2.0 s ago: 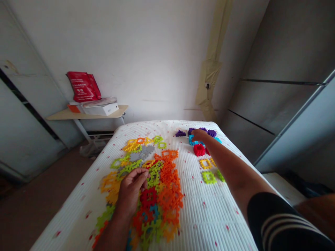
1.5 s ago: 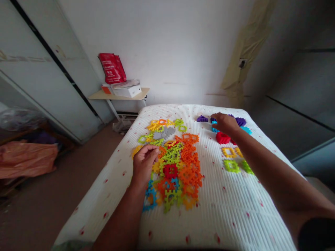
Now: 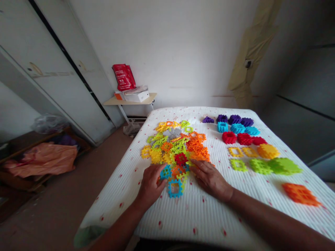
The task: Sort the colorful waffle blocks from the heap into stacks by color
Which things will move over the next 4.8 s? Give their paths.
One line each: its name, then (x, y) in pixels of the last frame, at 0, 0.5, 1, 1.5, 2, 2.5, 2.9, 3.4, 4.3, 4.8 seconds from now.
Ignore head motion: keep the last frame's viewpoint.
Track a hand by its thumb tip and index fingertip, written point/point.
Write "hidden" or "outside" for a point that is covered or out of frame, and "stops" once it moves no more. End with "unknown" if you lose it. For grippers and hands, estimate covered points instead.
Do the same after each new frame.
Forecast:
light blue grid waffle block: (166, 172) (166, 167) (181, 156) (195, 166) (196, 169) (242, 120) hidden hidden hidden hidden
left hand: (163, 179)/(166, 165) (161, 173)/(165, 169) (177, 151)/(175, 146) (191, 162)/(188, 148) (194, 163)/(188, 147) (189, 155)/(183, 144) (188, 155)/(183, 146) (189, 155)/(183, 146) (177, 171)/(176, 170) (180, 173)/(180, 173)
right hand: (198, 175)/(189, 169) (194, 182)/(189, 173) (203, 172)/(197, 164) (201, 175)/(197, 161) (199, 174)/(194, 162) (242, 126)/(239, 116) (242, 128)/(238, 120) (243, 129)/(237, 122) (215, 163)/(210, 159) (211, 171)/(205, 168)

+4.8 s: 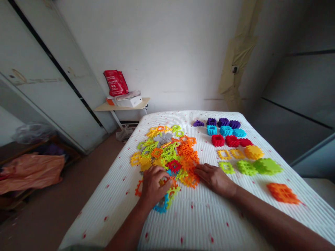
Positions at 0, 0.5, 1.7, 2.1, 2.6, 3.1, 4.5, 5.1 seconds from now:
light blue grid waffle block: (171, 174) (172, 175) (182, 160) (179, 162) (183, 166) (197, 148) hidden hidden
left hand: (169, 180)/(169, 180) (172, 178)/(167, 176) (175, 161)/(172, 157) (173, 163)/(168, 155) (179, 166)/(172, 156) (177, 164)/(169, 154) (174, 162)/(168, 155) (165, 219)/(163, 199)
right hand: (199, 176)/(194, 173) (198, 176)/(193, 173) (199, 175)/(193, 173) (200, 173)/(195, 167) (183, 173)/(181, 158) (198, 153)/(193, 141) (227, 131)/(224, 125) (203, 177)/(199, 176)

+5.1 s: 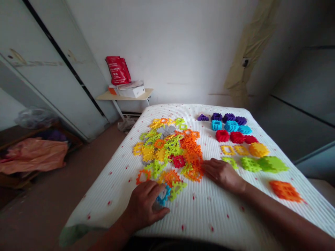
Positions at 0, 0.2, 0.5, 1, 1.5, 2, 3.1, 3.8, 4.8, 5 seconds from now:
light blue square frame block: (163, 196) (164, 191) (162, 183) (183, 156) (186, 149) (182, 152) hidden (216, 121) stops
left hand: (166, 207)/(165, 188) (163, 199)/(164, 188) (155, 188)/(157, 184) (177, 159)/(179, 152) (183, 152)/(181, 145) (180, 151)/(177, 152) (173, 147)/(172, 147) (174, 148)/(173, 147) (167, 155)/(172, 149) (165, 155)/(171, 154)
right hand: (206, 170)/(201, 169) (205, 172)/(200, 170) (204, 171)/(201, 171) (204, 169)/(200, 169) (200, 160)/(199, 150) (181, 158)/(181, 144) unknown

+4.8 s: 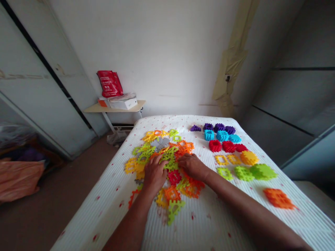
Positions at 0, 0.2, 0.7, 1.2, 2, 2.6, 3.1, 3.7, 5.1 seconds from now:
left hand: (163, 170)/(167, 163) (161, 171)/(167, 169) (157, 169)/(164, 169) (156, 169)/(164, 163) (162, 169)/(167, 166) (167, 170)/(172, 169) (162, 167)/(169, 166) (164, 169)/(168, 166) (148, 160)/(149, 148)
right hand: (181, 167)/(181, 170) (187, 165)/(186, 169) (180, 170)/(175, 161) (176, 186)/(177, 184) (189, 171)/(187, 173) (191, 179)/(187, 171) (196, 175)/(190, 170) (200, 169)/(197, 170) (199, 170)/(195, 172)

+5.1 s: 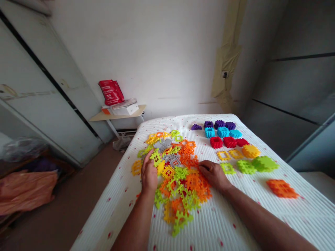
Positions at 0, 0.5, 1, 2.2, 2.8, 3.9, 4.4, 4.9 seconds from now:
lime green grid waffle block: (155, 158) (155, 160) (162, 160) (178, 170) (185, 176) (226, 163) (244, 164) (242, 165)
left hand: (151, 160)/(151, 150) (155, 165)/(158, 154) (163, 164)/(161, 154) (177, 170)/(167, 153) (184, 176)/(173, 154) (184, 173)/(176, 156) (185, 173)/(178, 158) (185, 174)/(180, 159)
right hand: (201, 167)/(198, 169) (201, 168)/(198, 169) (201, 168)/(197, 169) (194, 180)/(192, 164) (189, 184)/(186, 168) (229, 170)/(221, 158) (250, 170)/(237, 158) (250, 171)/(237, 160)

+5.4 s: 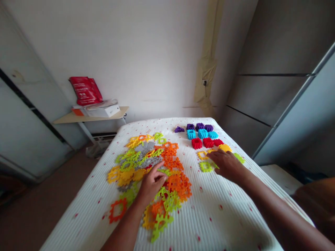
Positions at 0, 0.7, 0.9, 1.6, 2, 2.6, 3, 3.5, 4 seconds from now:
yellow solid waffle block: hidden hidden hidden hidden hidden (125, 177) (134, 175) (139, 170) (158, 170)
left hand: (165, 177)/(163, 163) (118, 166)/(119, 162) (122, 166)/(124, 162) (159, 177)/(159, 182) (158, 176)/(161, 174) (107, 171)/(110, 166) (132, 167)/(129, 161) (138, 172)/(140, 170) (153, 171)/(149, 161)
right hand: (217, 167)/(207, 158) (189, 175)/(191, 181) (187, 175)/(190, 180) (189, 174)/(190, 177) (189, 174)/(190, 177) (188, 174)/(189, 178) (187, 174)/(189, 178) (189, 173)/(190, 177) (191, 171)/(188, 173)

